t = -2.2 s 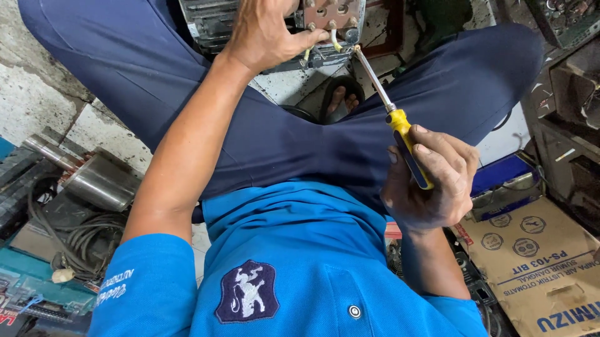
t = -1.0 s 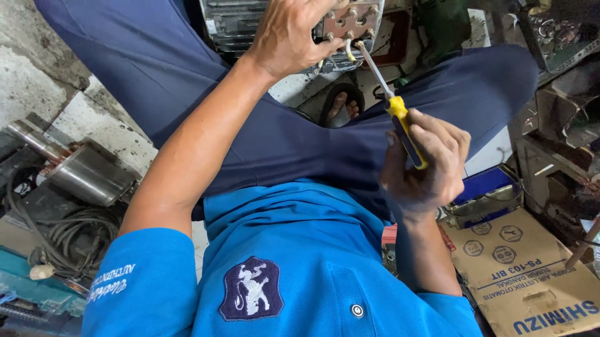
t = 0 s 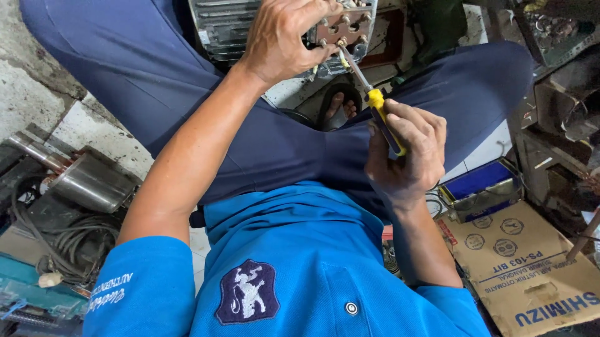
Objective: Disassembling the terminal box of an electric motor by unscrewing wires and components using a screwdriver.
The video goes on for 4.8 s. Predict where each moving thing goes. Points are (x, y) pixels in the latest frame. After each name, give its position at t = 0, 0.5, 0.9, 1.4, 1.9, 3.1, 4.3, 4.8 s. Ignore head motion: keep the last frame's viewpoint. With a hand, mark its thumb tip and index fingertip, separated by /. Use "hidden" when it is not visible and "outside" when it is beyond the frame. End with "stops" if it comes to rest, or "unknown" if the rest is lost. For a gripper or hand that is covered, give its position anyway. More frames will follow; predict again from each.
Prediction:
yellow-handled screwdriver: (376, 99) (380, 96) (382, 96) (389, 95) (389, 97) (381, 95) (366, 85) (354, 84)
left hand: (336, 42)/(339, 10) (329, 41)/(333, 14) (330, 39)/(333, 14) (329, 36)/(327, 14) (327, 34)/(326, 8) (332, 37)/(334, 5) stops
right hand: (375, 119)/(391, 119) (376, 115)/(394, 116) (380, 115)/(396, 116) (385, 115)/(403, 117) (385, 118)/(405, 119) (377, 116)/(398, 116) (365, 105)/(375, 105) (351, 106)/(356, 101)

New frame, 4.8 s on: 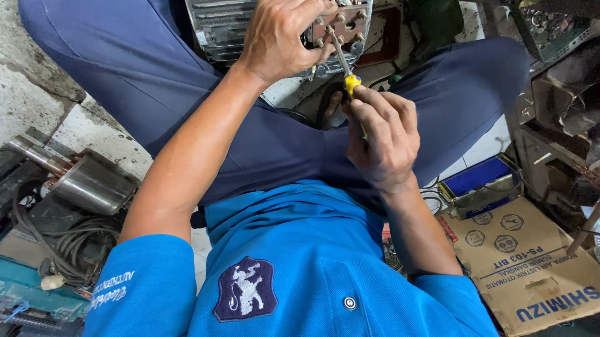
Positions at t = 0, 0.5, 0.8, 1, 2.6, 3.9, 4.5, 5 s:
yellow-handled screwdriver: (352, 83) (330, 70) (335, 70) (330, 70) (335, 68) (327, 72) (341, 69) (326, 65)
left hand: (332, 36)/(335, 6) (334, 39)/(333, 12) (331, 36)/(330, 13) (329, 38)/(329, 14) (321, 47)/(308, 40) (311, 45)/(314, 27) (313, 47)/(313, 27) (316, 50)/(316, 17)
right hand: (349, 106)/(354, 101) (319, 94)/(321, 80) (323, 96)/(324, 81) (315, 90)/(320, 79) (343, 76)/(351, 74) (330, 75)/(349, 84) (338, 70)/(361, 71) (341, 82)/(347, 66)

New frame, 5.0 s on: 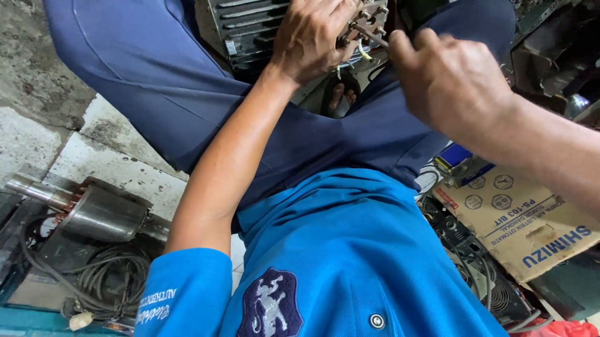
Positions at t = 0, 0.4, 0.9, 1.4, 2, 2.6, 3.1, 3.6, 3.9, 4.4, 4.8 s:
yellow-handled screwdriver: (382, 43) (390, 54) (372, 45) (393, 51) (371, 53) (377, 37) (405, 39) (377, 38) (404, 49) (420, 41) (434, 34)
left hand: (359, 28)/outside (362, 42)/(358, 2) (366, 43)/(358, 9) (362, 45)/(357, 7) (364, 49)/(354, 21) (356, 30)/(357, 6) (362, 40)/(361, 5) (365, 33)/outside (362, 31)/outside unknown
right hand: (402, 59)/(408, 41) (401, 54)/(404, 37) (395, 68)/(393, 39) (396, 63)/(383, 51) (398, 74)/(388, 45) (403, 50)/(411, 38) (401, 37)/(408, 42) (394, 54)/(404, 41) (414, 45)/(407, 31) (422, 49)/(438, 32) (433, 45)/(457, 19)

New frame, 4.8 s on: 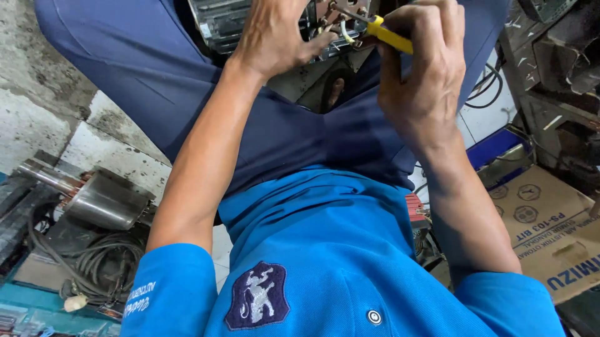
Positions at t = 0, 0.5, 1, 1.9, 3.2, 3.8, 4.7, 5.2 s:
yellow-handled screwdriver: (377, 27) (396, 21) (390, 15) (388, 24) (376, 28) (374, 32) (385, 51) (382, 120)
brown six-stud terminal block: (339, 11) (339, 11) (339, 11) (339, 11) (339, 11) (339, 11) (361, 22) (330, 74)
right hand: (381, 40)/(394, 11) (404, 33)/(415, 3) (387, 26)/(412, 3) (384, 22)/outside (375, 39)/(386, 12) (375, 39)/(381, 16) (392, 66)/(398, 46) (402, 139)/(416, 135)

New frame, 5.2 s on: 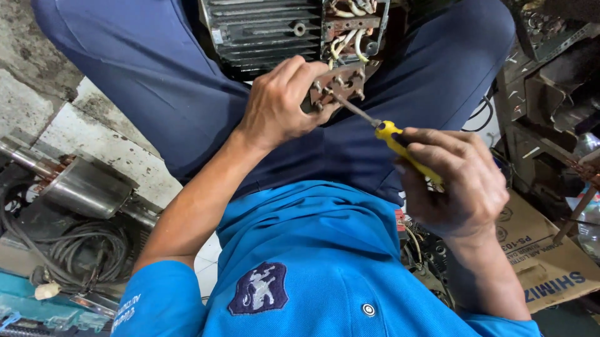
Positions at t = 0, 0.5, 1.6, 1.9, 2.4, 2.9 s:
yellow-handled screwdriver: (388, 132) (409, 126) (332, 151) (352, 116) (359, 105) (382, 8)
brown six-stud terminal block: (338, 85) (320, 67) (202, 69) (264, 95) (320, 129) (337, 28)
left hand: (341, 103)/(324, 69) (327, 89)/(304, 54) (186, 68)/(209, 74) (274, 121)/(254, 84) (320, 155)/(306, 109) (188, 59)/(236, 48)
right hand: (405, 151)/(419, 148) (445, 147)/(478, 137) (361, 164)/(381, 157) (356, 147)/(342, 110) (331, 123)/(347, 124) (356, 30)/(373, 15)

